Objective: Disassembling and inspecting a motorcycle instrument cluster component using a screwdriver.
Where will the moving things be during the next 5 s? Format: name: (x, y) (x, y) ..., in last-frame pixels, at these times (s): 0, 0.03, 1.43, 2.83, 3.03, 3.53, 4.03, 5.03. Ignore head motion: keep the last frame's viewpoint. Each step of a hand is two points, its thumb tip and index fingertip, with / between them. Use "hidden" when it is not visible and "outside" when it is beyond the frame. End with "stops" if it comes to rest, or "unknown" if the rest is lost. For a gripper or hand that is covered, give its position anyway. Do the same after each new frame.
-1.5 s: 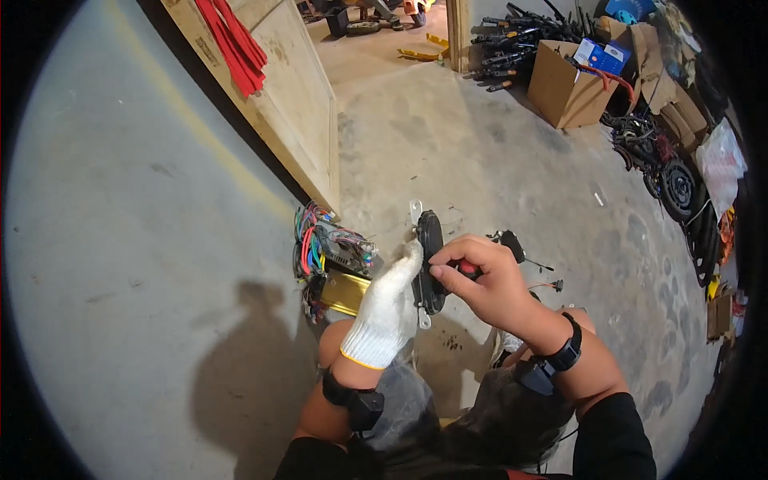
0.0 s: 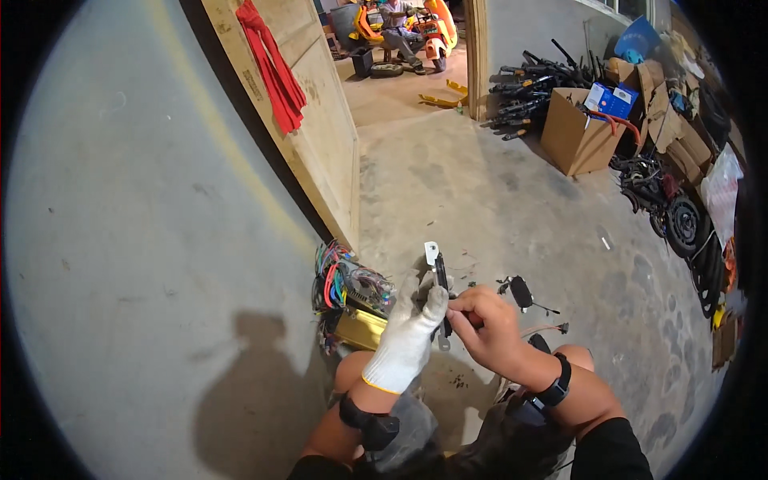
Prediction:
black oval instrument housing with metal bracket: (440, 292) (440, 292) (425, 300) (431, 298) (431, 298) (430, 299) (415, 293) (410, 299)
black and red screwdriver: (473, 319) (473, 319) (500, 297) (505, 265) (505, 264) (504, 263) (496, 264) (488, 268)
left hand: (438, 288)/(435, 265) (439, 288)/(436, 265) (409, 281)/(429, 284) (405, 280)/(433, 276) (404, 279)/(434, 277) (404, 279)/(437, 282) (395, 277)/(413, 273) (400, 282)/(406, 275)
right hand: (451, 314)/(454, 307) (451, 315)/(454, 307) (522, 255)/(527, 241) (526, 255)/(562, 212) (528, 251)/(561, 211) (527, 249)/(557, 213) (546, 246)/(545, 213) (524, 252)/(522, 215)

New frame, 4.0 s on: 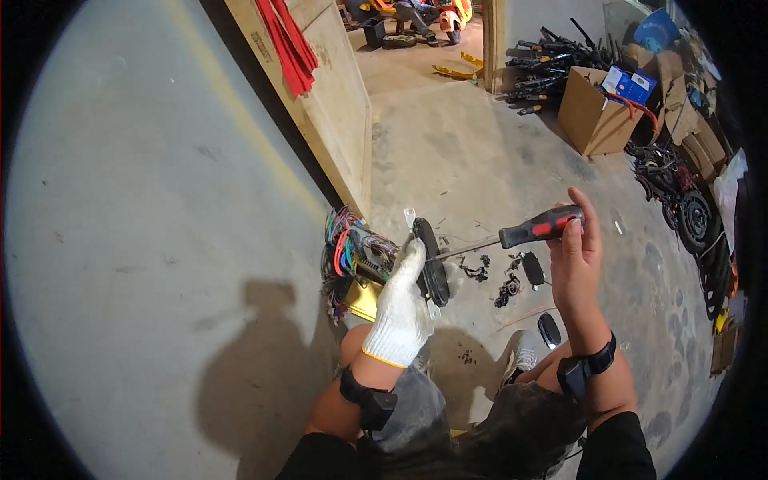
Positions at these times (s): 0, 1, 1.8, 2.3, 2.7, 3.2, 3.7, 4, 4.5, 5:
black oval instrument housing with metal bracket: (431, 262) (425, 268) (417, 270) (415, 268) (412, 266) (418, 266) (416, 268) (410, 267) stops
black and red screwdriver: (516, 235) (509, 238) (499, 243) (497, 243) (495, 244) (504, 244) (501, 243) (495, 250) stops
left hand: (411, 244)/(430, 241) (416, 249)/(422, 243) (406, 250)/(411, 247) (404, 249)/(410, 247) (396, 246)/(406, 248) (409, 249)/(412, 240) (407, 250)/(412, 244) (402, 249)/(404, 247) stops
right hand: (569, 219)/(568, 185) (547, 223)/(545, 186) (533, 227)/(531, 203) (533, 228)/(532, 199) (528, 228)/(528, 213) (542, 228)/(540, 213) (536, 225)/(534, 208) (525, 247)/(525, 231) (517, 247)/(520, 241) (521, 240)/(522, 237)

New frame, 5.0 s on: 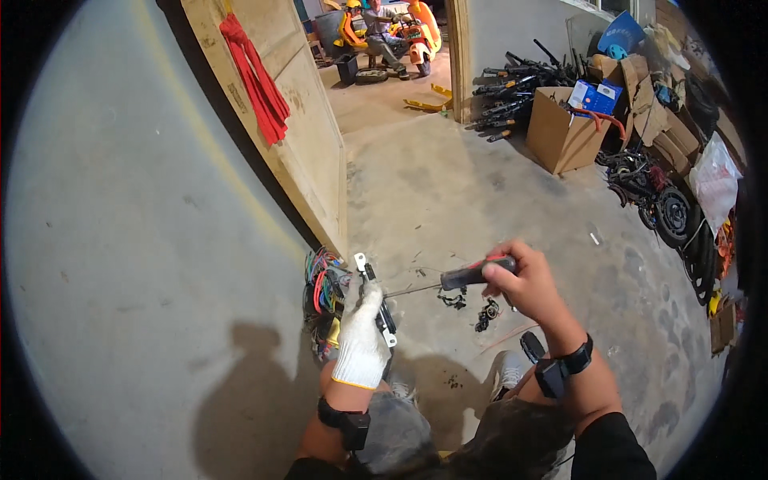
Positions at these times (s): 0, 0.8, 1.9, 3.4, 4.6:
black oval instrument housing with metal bracket: (379, 301) (398, 299) (363, 339) (369, 299) (375, 310)
black and red screwdriver: (458, 278) (478, 277) (447, 316) (439, 301) (451, 307)
left hand: (375, 285)/(377, 283) (396, 285)/(396, 275) (351, 318)/(366, 313) (387, 319)/(372, 284) (389, 330)/(377, 291)
right hand: (485, 268)/(487, 265) (511, 259)/(508, 255) (473, 318)/(477, 282) (472, 322)/(468, 286) (485, 321)/(492, 286)

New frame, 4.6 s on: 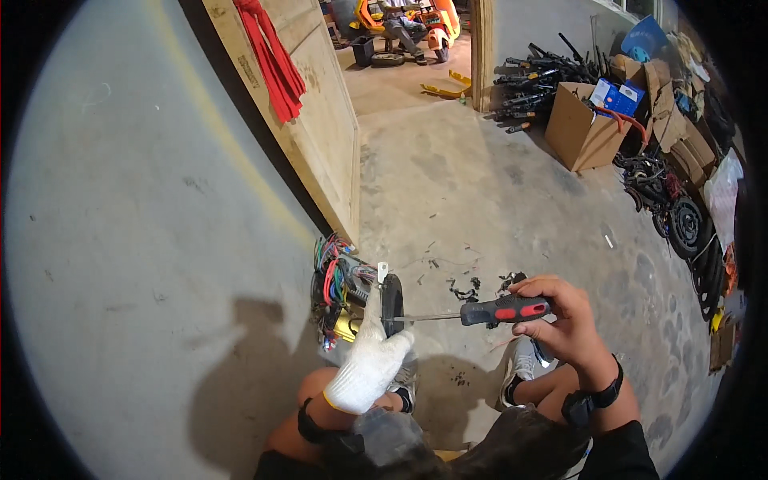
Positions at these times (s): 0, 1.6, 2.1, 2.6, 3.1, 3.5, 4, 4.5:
black oval instrument housing with metal bracket: (391, 308) (391, 305) (404, 316) (403, 319) (425, 308) (396, 294) (374, 308) (387, 311)
black and red screwdriver: (478, 313) (477, 319) (488, 328) (488, 327) (519, 291) (508, 305) hidden hidden
left hand: (406, 331)/(394, 288) (409, 329)/(391, 281) (414, 341)/(395, 285) (415, 343)/(392, 284) (438, 338)/(419, 288) (420, 315)/(401, 263) (392, 317)/(387, 295) (411, 318)/(405, 300)
right hand: (512, 330)/(523, 293) (508, 342)/(518, 301) (516, 348)/(526, 314) (517, 337)/(525, 317) (564, 268)/(565, 244) (492, 259)/(494, 264) (448, 383)/(458, 372) (452, 383)/(460, 377)

